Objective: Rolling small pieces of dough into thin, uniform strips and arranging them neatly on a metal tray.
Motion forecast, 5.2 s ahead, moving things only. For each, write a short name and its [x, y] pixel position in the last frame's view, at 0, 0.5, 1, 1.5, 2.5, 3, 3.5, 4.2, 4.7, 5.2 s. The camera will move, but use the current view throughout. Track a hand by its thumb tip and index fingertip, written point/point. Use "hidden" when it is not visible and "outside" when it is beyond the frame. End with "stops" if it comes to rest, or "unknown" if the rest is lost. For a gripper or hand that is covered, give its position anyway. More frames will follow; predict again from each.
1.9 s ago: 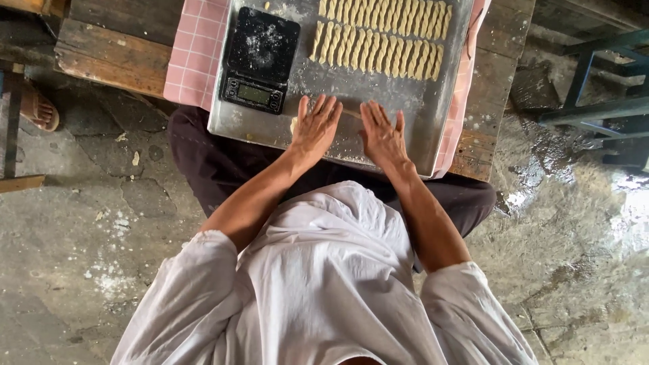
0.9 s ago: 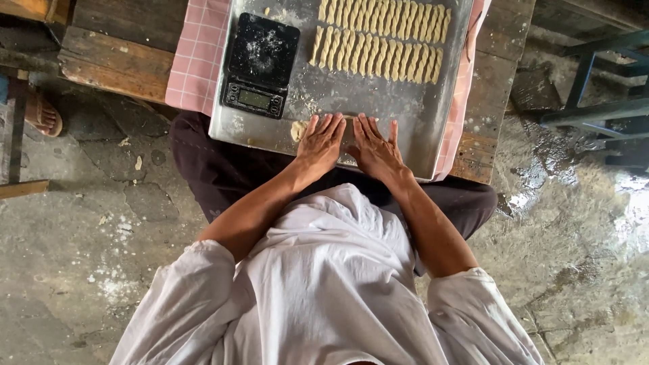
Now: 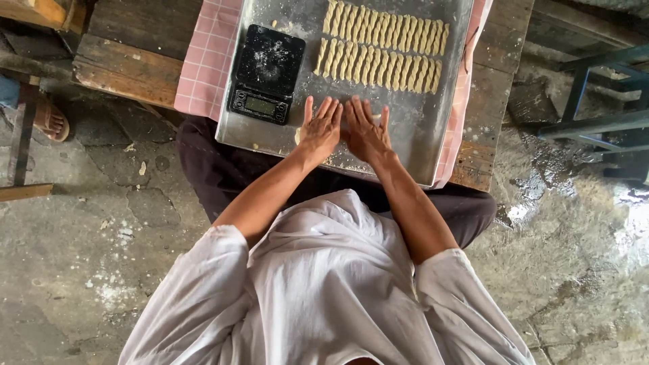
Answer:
left hand: [330, 131]/[340, 107] [330, 142]/[344, 119] [329, 148]/[342, 125] [328, 129]/[337, 107] [328, 142]/[341, 120] [311, 143]/[321, 117] [311, 151]/[321, 127] stops
right hand: [343, 135]/[349, 103] [348, 148]/[362, 119] [356, 153]/[368, 125] [340, 137]/[349, 106] [346, 149]/[356, 117] [346, 155]/[356, 128] [335, 141]/[347, 114] [355, 149]/[367, 123] [344, 134]/[360, 104] [332, 126]/[348, 99]

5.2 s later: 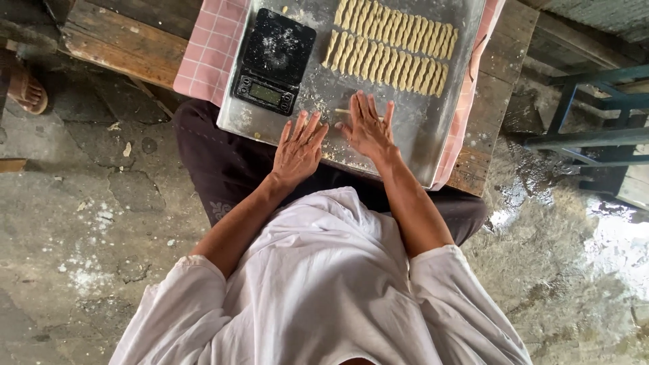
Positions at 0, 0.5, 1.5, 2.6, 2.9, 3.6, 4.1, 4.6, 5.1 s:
thin dough strip: [360, 115] [358, 127] [366, 115] [368, 123] [369, 125] [369, 119] [369, 115] [368, 121] [367, 126]
left hand: [316, 147]/[327, 122] [317, 147]/[327, 123] [318, 146]/[328, 123] [355, 141]/[363, 112] [354, 145]/[358, 121] [352, 134]/[359, 110] [336, 142]/[343, 116] [340, 133]/[356, 114] [335, 131]/[353, 116]
right hand: [337, 123]/[355, 97] [357, 145]/[375, 121] [394, 119]/[407, 101] [366, 135]/[384, 108] [367, 150]/[381, 124] [359, 136]/[374, 109] [375, 148]/[390, 125] [362, 145]/[364, 116] [361, 143]/[365, 116]

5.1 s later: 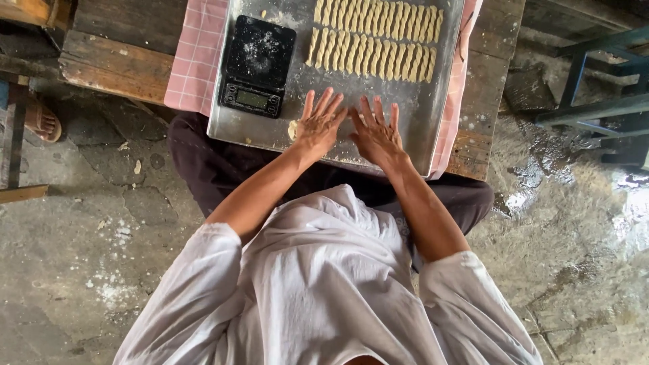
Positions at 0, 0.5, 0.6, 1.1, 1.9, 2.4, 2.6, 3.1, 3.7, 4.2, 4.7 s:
thin dough strip: [357, 119] [357, 125] [355, 125] [356, 122] [357, 118] [365, 118] [364, 118] [370, 120] [373, 120] [370, 134] [364, 144]
left hand: [326, 127]/[343, 110] [263, 125]/[273, 104] [264, 128]/[274, 108] [347, 129]/[353, 122] [354, 103]/[361, 101] [368, 105]/[375, 102] [360, 105]/[367, 104] [337, 110]/[349, 102] [362, 116]/[365, 113] [359, 133]/[363, 129] [350, 138]/[355, 133]
right hand: [354, 136]/[355, 109] [385, 133]/[387, 125] [373, 132]/[374, 122] [360, 129]/[362, 121] [372, 126]/[369, 122] [372, 119]/[373, 109] [376, 123]/[382, 112] [395, 135]/[395, 129] [380, 127]/[383, 120] [385, 144]/[383, 140] [377, 148]/[372, 148]

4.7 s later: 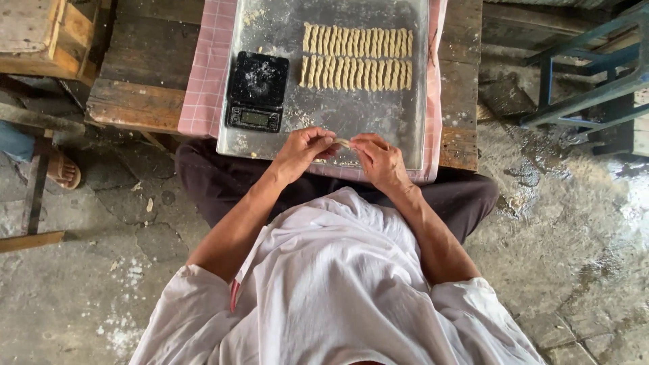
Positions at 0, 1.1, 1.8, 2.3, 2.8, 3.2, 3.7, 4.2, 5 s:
thin dough strip: [343, 143] [346, 133] [379, 119] [399, 112] [394, 119] [397, 114] [397, 113] [397, 112] [395, 118]
left hand: [331, 141]/[336, 138] [329, 134]/[335, 128] [371, 115]/[372, 111] [392, 111]/[396, 109] [389, 115]/[386, 115] [385, 126]/[391, 109] [387, 141]/[389, 110] stops
right hand: [355, 145]/[351, 146] [362, 136]/[363, 130] [385, 138]/[385, 134] [399, 128]/[398, 127] [393, 135]/[398, 133] [395, 137]/[394, 129] [398, 138]/[394, 129] [397, 141]/[395, 127] [397, 152]/[393, 135]

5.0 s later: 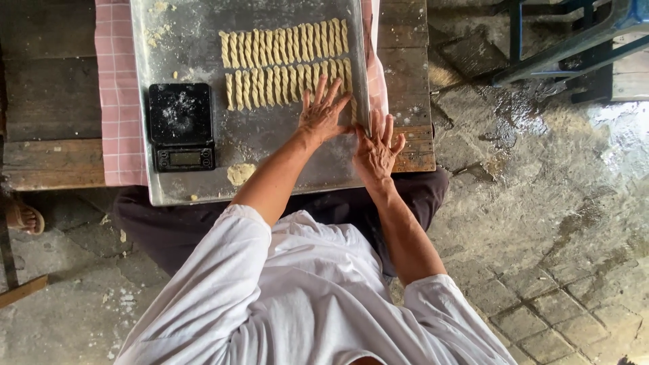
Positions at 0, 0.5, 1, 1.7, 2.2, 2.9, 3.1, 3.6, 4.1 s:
left hand: [356, 130]/[348, 94] [350, 133]/[342, 96] [349, 135]/[347, 93] [350, 138]/[344, 101] [316, 157]/[320, 141] [266, 163]/[266, 153] stops
right hand: [363, 145]/[357, 126] [358, 145]/[360, 125] [360, 145]/[359, 122] [358, 147]/[362, 126] [357, 148]/[367, 146] [353, 122]/[362, 119] [358, 121]/[362, 118] [362, 120]/[364, 119] [362, 125]/[365, 124]

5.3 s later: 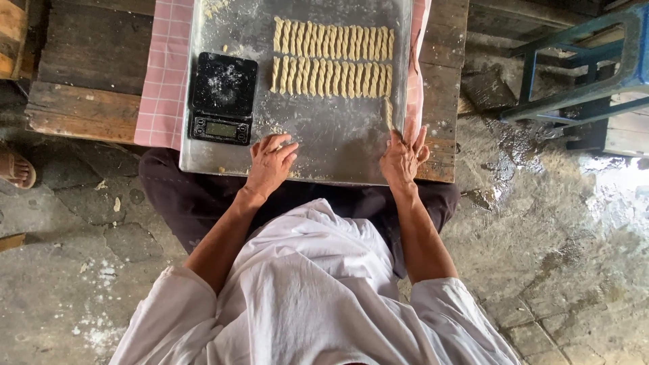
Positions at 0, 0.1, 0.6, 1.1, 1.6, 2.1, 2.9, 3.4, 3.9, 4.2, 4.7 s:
small dough lump: [278, 159] [278, 159] [278, 159] [278, 159] [278, 159] [278, 159] [278, 159] [278, 159] [278, 148] [282, 148] [283, 147]
left hand: [297, 155]/[299, 146] [296, 155]/[298, 146] [297, 156]/[299, 146] [297, 155]/[299, 146] [297, 156]/[299, 146] [297, 155]/[300, 146] [294, 154]/[296, 145] [273, 142]/[280, 132] [284, 155]/[280, 152] [282, 162]/[279, 156] [281, 156]/[279, 155]
right hand: [389, 142]/[392, 129] [389, 143]/[390, 133] [384, 138]/[386, 135] [384, 138]/[391, 129] [387, 136]/[392, 136] [389, 145]/[391, 134] [391, 149]/[390, 142] [389, 147]/[384, 145] [286, 146]/[283, 142] [284, 153]/[285, 151] [294, 155]/[297, 156]

